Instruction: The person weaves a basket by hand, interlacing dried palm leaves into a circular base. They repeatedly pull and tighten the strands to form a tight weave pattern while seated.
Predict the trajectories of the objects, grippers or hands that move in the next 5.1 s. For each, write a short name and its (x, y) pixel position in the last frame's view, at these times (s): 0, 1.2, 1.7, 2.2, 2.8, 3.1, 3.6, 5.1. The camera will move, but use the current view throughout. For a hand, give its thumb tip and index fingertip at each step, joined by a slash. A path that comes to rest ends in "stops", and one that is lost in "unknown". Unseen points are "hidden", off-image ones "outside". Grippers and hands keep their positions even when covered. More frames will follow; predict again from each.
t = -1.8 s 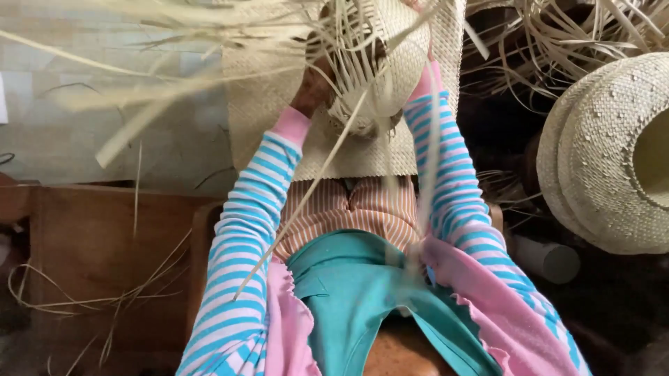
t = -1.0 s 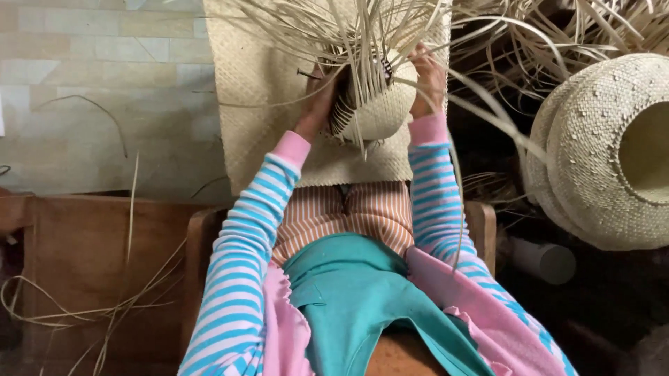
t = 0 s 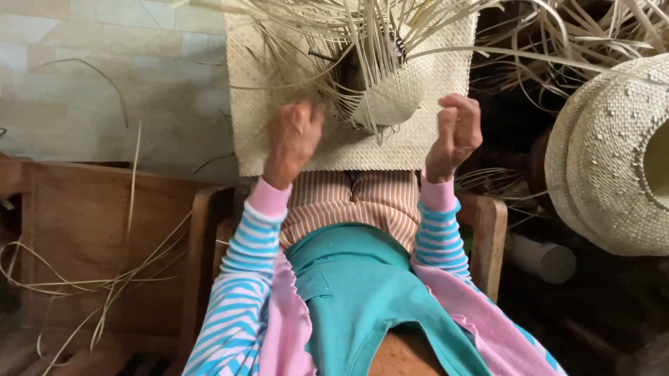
partly woven palm-leaf basket with loose strands: (376, 79) (400, 53) (390, 50) (379, 60) (366, 66) (369, 68) (368, 73) (361, 73)
left hand: (321, 103)/(314, 112) (378, 75)/(371, 70) (368, 77)/(363, 86) (363, 75)/(357, 87) (353, 76)/(349, 89) (353, 77)/(343, 96) (354, 80)/(339, 99) (344, 78)/(341, 96)
right hand: (444, 107)/(443, 98) (393, 108)/(391, 92) (429, 61)/(434, 57) (412, 56)/(422, 57) (408, 66)/(412, 68) (412, 70)/(414, 69) (410, 71)/(414, 76) (398, 69)/(400, 81)

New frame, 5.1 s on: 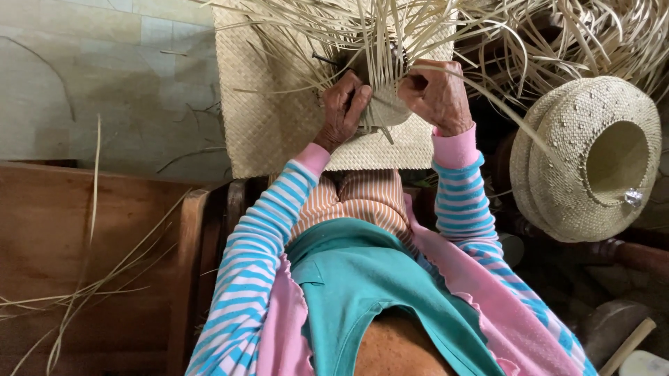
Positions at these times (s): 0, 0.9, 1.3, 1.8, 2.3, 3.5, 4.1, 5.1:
left hand: (366, 86)/(359, 102) (367, 85)/(358, 100) (364, 84)/(355, 101) (362, 83)/(356, 100) (358, 74)/(361, 109) (356, 79)/(366, 104) (363, 77)/(364, 99) (363, 76)/(356, 103)
right hand: (407, 78)/(408, 90) (407, 91)/(410, 95) (405, 89)/(411, 95) (401, 91)/(411, 95) (395, 88)/(405, 91) (393, 92)/(403, 92) stops

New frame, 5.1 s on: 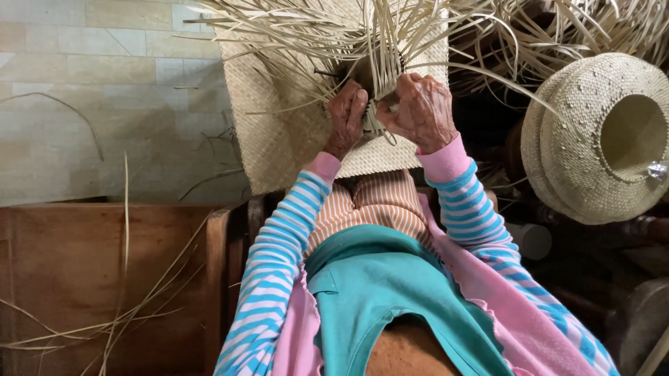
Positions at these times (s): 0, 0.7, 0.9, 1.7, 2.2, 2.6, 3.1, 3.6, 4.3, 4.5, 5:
partly woven palm-leaf basket with loose strands: (375, 89) (377, 90) (376, 89) (394, 90) (397, 96) (403, 105) (403, 98) (399, 99) (401, 103) (398, 103) (398, 108)
left hand: (364, 86)/(360, 112) (373, 93)/(363, 105) (367, 91)/(360, 108) (384, 96)/(366, 113) (383, 111)/(363, 128) (388, 117)/(378, 124) (394, 115)/(380, 94) (392, 117)/(393, 74) (386, 115)/(390, 86) (383, 115)/(382, 97) (389, 114)/(392, 113)
right hand: (395, 99)/(399, 101) (387, 103)/(391, 104) (379, 107)/(390, 105) (443, 52)/(412, 39) (441, 66)/(413, 52) (445, 82)/(433, 66) (446, 92)/(434, 78) (431, 93)/(434, 79) (406, 113)/(425, 75) (395, 112)/(401, 80) (397, 121)/(396, 117)

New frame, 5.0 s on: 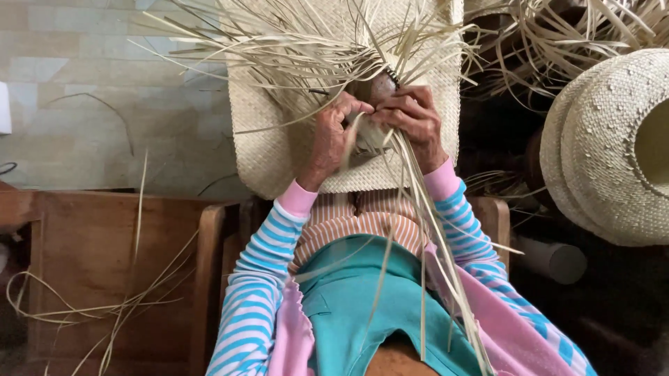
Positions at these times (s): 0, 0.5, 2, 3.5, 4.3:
left hand: (369, 114)/(371, 113) (373, 114)/(373, 106) (376, 106)/(378, 89) (384, 96)/(391, 95) (395, 91)/(395, 89)
right hand: (374, 121)/(374, 117) (380, 121)/(379, 119) (383, 99)/(392, 101) (398, 99)/(402, 98) (408, 91)/(415, 81)

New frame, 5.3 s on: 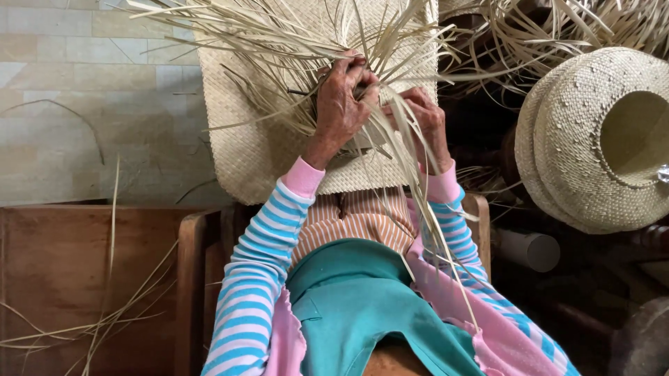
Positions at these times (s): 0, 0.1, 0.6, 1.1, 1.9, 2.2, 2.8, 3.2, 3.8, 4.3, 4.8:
partly woven palm-leaf basket with loose strands: (362, 104) (361, 105) (358, 105) (358, 104) (355, 106) (354, 108) (350, 113) (345, 115) stops
left hand: (374, 92)/(372, 84) (376, 90)/(368, 75) (377, 88)/(359, 62) (377, 88)/(359, 68) (342, 110)/(329, 107) (334, 111)/(330, 114) (342, 117)/(340, 114) (337, 121)/(337, 118) (339, 117)/(334, 110) (346, 115)/(339, 98) (342, 110)/(343, 106)
right hand: (384, 111)/(389, 113) (389, 116)/(383, 112) (402, 99)/(404, 94) (388, 87)/(396, 100) (396, 106)/(387, 104) (376, 122)/(374, 97) (348, 114)/(346, 109) (332, 120)/(345, 104) (340, 127)/(338, 125) (337, 107)/(349, 94) (343, 126)/(341, 126)

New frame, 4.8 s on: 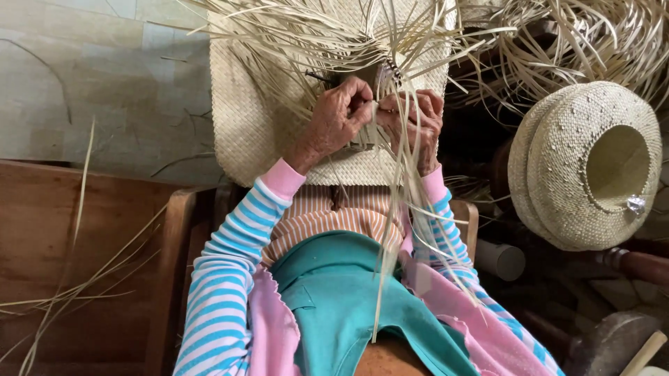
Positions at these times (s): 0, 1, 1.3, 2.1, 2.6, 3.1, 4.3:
left hand: (371, 101)/(372, 97) (377, 102)/(374, 78) (384, 112)/(387, 90) (396, 101)/(388, 85) (401, 95)/(394, 82) (389, 85)/(393, 80) (389, 88)/(395, 77)
right hand: (377, 117)/(373, 117) (391, 116)/(387, 114) (398, 84)/(400, 84) (395, 89)/(406, 85) (420, 93)/(415, 96) (415, 104)/(409, 104) (407, 89)/(409, 81)

